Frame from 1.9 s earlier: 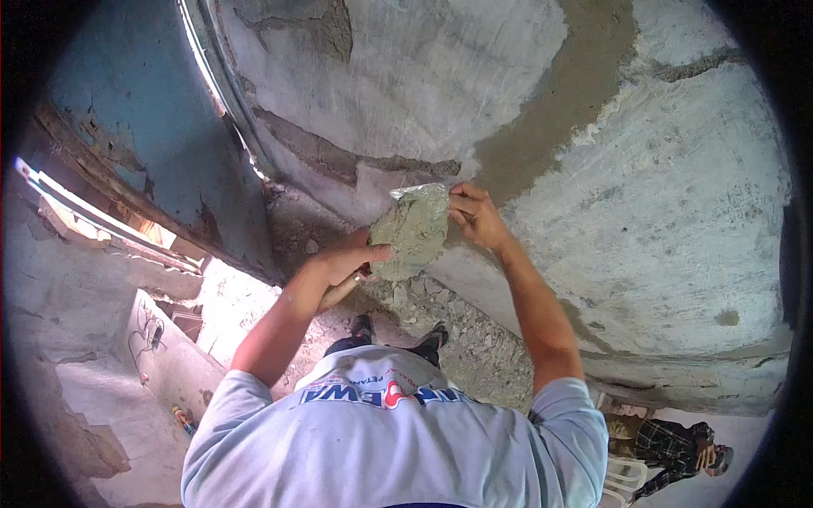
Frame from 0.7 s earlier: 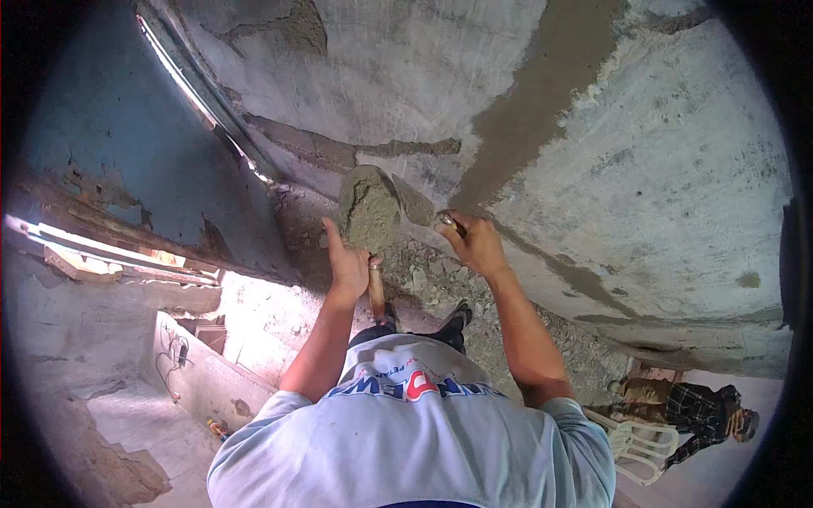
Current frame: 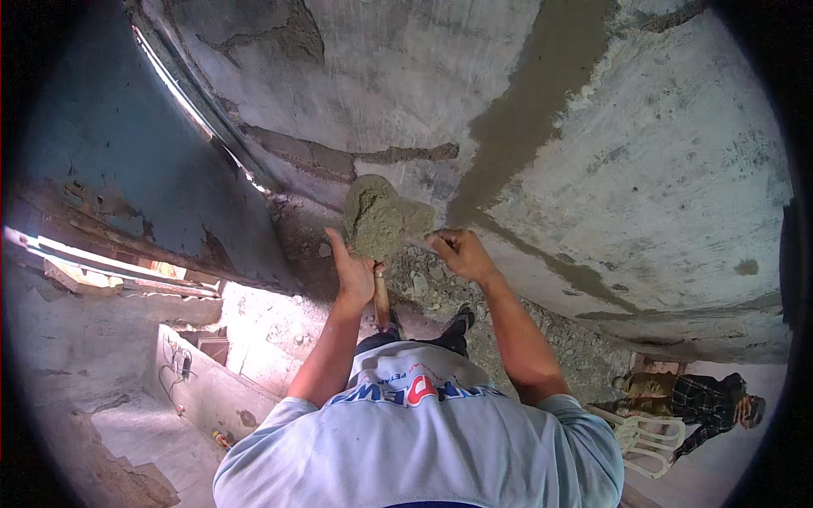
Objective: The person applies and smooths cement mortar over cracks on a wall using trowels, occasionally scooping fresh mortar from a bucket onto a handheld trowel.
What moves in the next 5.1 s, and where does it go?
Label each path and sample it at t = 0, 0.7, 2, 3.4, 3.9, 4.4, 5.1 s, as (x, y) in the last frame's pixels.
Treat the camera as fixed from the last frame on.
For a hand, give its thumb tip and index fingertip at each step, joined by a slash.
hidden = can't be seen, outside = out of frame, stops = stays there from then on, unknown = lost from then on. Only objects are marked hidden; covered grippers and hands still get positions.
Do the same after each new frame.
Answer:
round-bladed trowel with wooden handle: (375, 232) (376, 212) (440, 93) (454, 97) (448, 97) (440, 105) (437, 113)
small pointed trowel: (414, 222) (409, 221) outside outside outside outside outside
left hand: (326, 230)/(372, 219) (332, 212)/(365, 194) (372, 71)/(438, 71) (381, 74)/(445, 70) (380, 78)/(444, 72) (371, 87)/(434, 80) (369, 95)/(434, 89)
right hand: (432, 240)/(442, 252) (421, 256)/(427, 236) (548, 28)/(547, 42) outside/(558, 12) outside outside/(581, 1) outside

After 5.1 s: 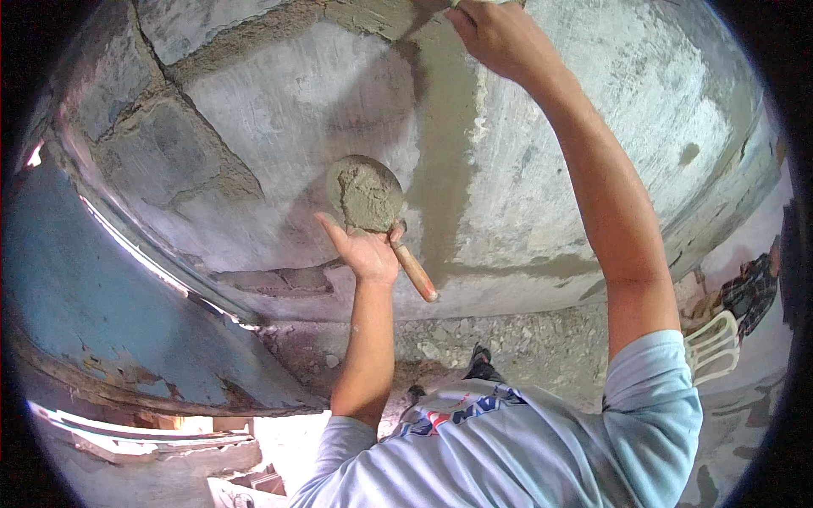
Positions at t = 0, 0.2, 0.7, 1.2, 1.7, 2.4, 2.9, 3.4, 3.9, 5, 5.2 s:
round-bladed trowel with wooden handle: (371, 208) (370, 215) (359, 247) (361, 308) (360, 374) (318, 348) (317, 355) (344, 357) (357, 358) (462, 341) (478, 331)
small pointed trowel: (434, 5) (394, 35) (398, 14) (478, 271) (514, 408) (444, 22) (453, 108) (452, 122) (434, 26) (518, 331) (510, 355)
left hand: (314, 219)/(360, 189) (311, 224)/(356, 195) (299, 259)/(342, 224) (310, 329)/(346, 293) (328, 387)/(355, 364) (286, 359)/(310, 337) (288, 365)/(311, 344) (311, 367)/(340, 345) (323, 369)/(350, 349) (424, 329)/(462, 327) (437, 319)/(477, 319)
right hand: (444, 12)/(452, 10) (422, 52)/(438, 53) (430, 3)/(447, 17) (489, 269)/(496, 269) (524, 397)/(519, 402) (475, 25)/(485, 26) (484, 128)/(494, 111) (478, 151)/(493, 148) (453, 43)/(469, 48) (532, 362)/(529, 349) (532, 381)/(530, 365)

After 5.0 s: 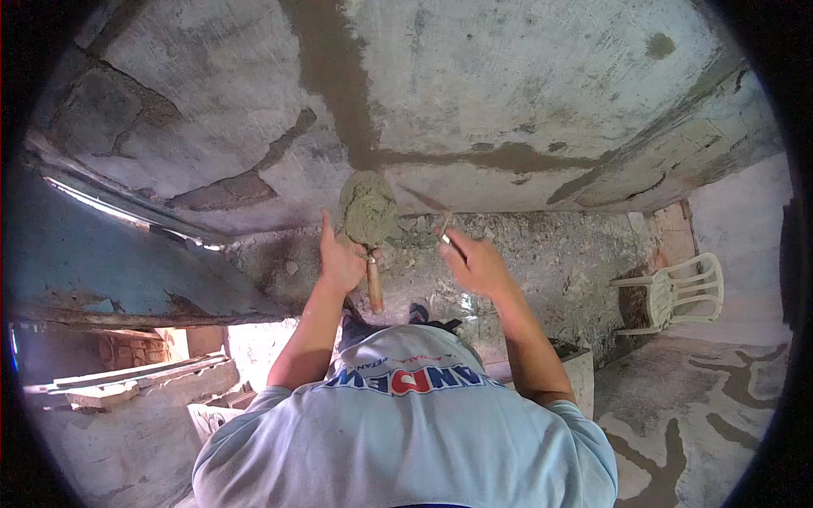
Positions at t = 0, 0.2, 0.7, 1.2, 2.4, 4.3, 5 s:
round-bladed trowel with wooden handle: (370, 222) (384, 210) (374, 208) (339, 199) (409, 200) (354, 210) (325, 199)
small pointed trowel: (429, 211) (420, 238) (388, 223) (370, 154) (394, 212) (405, 187) (351, 171)
left hand: (322, 209)/(372, 208) (332, 196)/(387, 198) (314, 205)/(378, 195) (284, 200)/(338, 186) (363, 182)/(401, 191) (297, 195)/(353, 196) (277, 201)/(325, 189)
right hand: (446, 248)/(446, 233) (446, 270)/(447, 251) (413, 250)/(417, 237) (390, 186)/(387, 200) (380, 251)/(392, 260) (436, 210)/(428, 191) (377, 205)/(376, 180)

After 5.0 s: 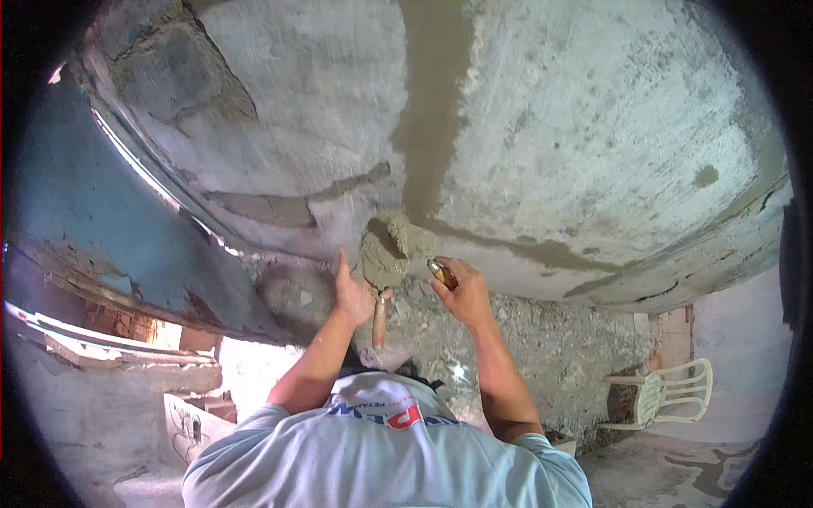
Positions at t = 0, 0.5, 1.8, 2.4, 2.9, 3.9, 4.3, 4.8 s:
round-bladed trowel with wooden handle: (384, 262) (333, 210) (330, 212) (314, 218) (300, 211) (290, 220) (292, 224) (279, 232)
small pointed trowel: (418, 245) (364, 46) outside outside (446, 10) outside (444, 22) outside
left hand: (338, 250)/(384, 252) (280, 207)/(330, 200) (283, 203)/(330, 200) (265, 216)/(307, 210) (253, 208)/(295, 200) (250, 219)/(291, 213) (247, 224)/(287, 215) (239, 234)/(278, 228)
right hand: (434, 283)/(439, 260) (385, 100)/(396, 86) outside/(390, 6) (375, 2)/(365, 8) (433, 33)/(420, 47) outside (427, 50)/(423, 54) outside/(328, 1)

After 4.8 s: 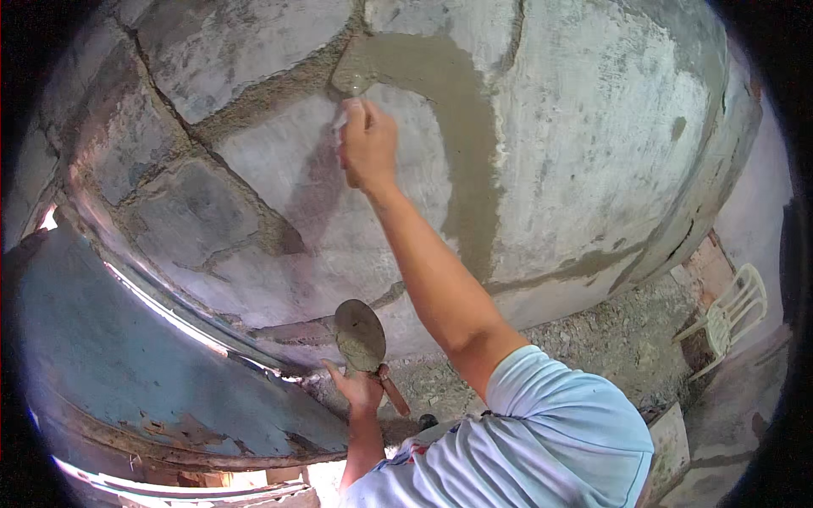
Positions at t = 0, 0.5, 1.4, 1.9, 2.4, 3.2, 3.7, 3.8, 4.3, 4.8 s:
round-bladed trowel with wooden handle: (363, 347) (382, 335) (370, 351) (371, 351) (406, 351) (508, 329) (495, 324) (492, 324) (460, 331) (398, 332)
small pointed trowel: (354, 74) (471, 114) (480, 121) (356, 84) (508, 241) (548, 320) (516, 332) (514, 328) (484, 294) (401, 53)
left hand: (325, 361)/(359, 343) (337, 348)/(374, 329) (326, 364)/(363, 345) (335, 365)/(365, 348) (362, 363)/(394, 344) (468, 322)/(504, 319) (474, 331)/(490, 315) (470, 332)/(488, 316) (424, 347)/(454, 325) (364, 353)/(391, 327)
right hand: (360, 104)/(348, 112) (474, 134)/(460, 131) (476, 145)/(462, 141) (359, 123)/(360, 128) (508, 264)/(496, 263) (568, 340)/(565, 321) (530, 362)/(529, 343) (530, 359)/(528, 339) (513, 320)/(508, 300) (459, 85)/(455, 67)

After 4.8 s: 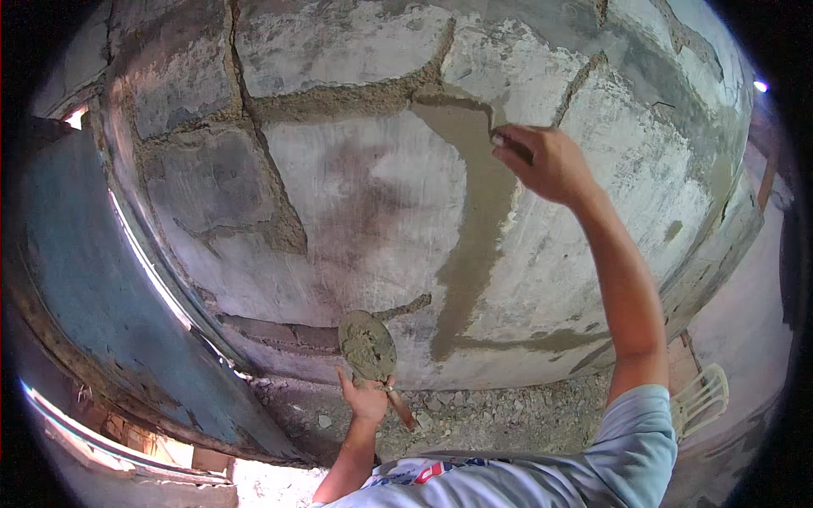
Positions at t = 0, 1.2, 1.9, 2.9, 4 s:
round-bladed trowel with wooden handle: (371, 357) (389, 347) (390, 347) (367, 366) (343, 371)
small pointed trowel: (462, 109) (442, 96) (486, 67) (468, 97) (405, 98)
left hand: (334, 367)/(365, 351) (348, 353)/(390, 344) (352, 351)/(391, 341) (330, 373)/(367, 361) (305, 377)/(344, 369)
right hand: (501, 153)/(501, 136) (475, 106)/(485, 104) (510, 71)/(522, 72) (480, 125)/(474, 145) (401, 125)/(391, 144)

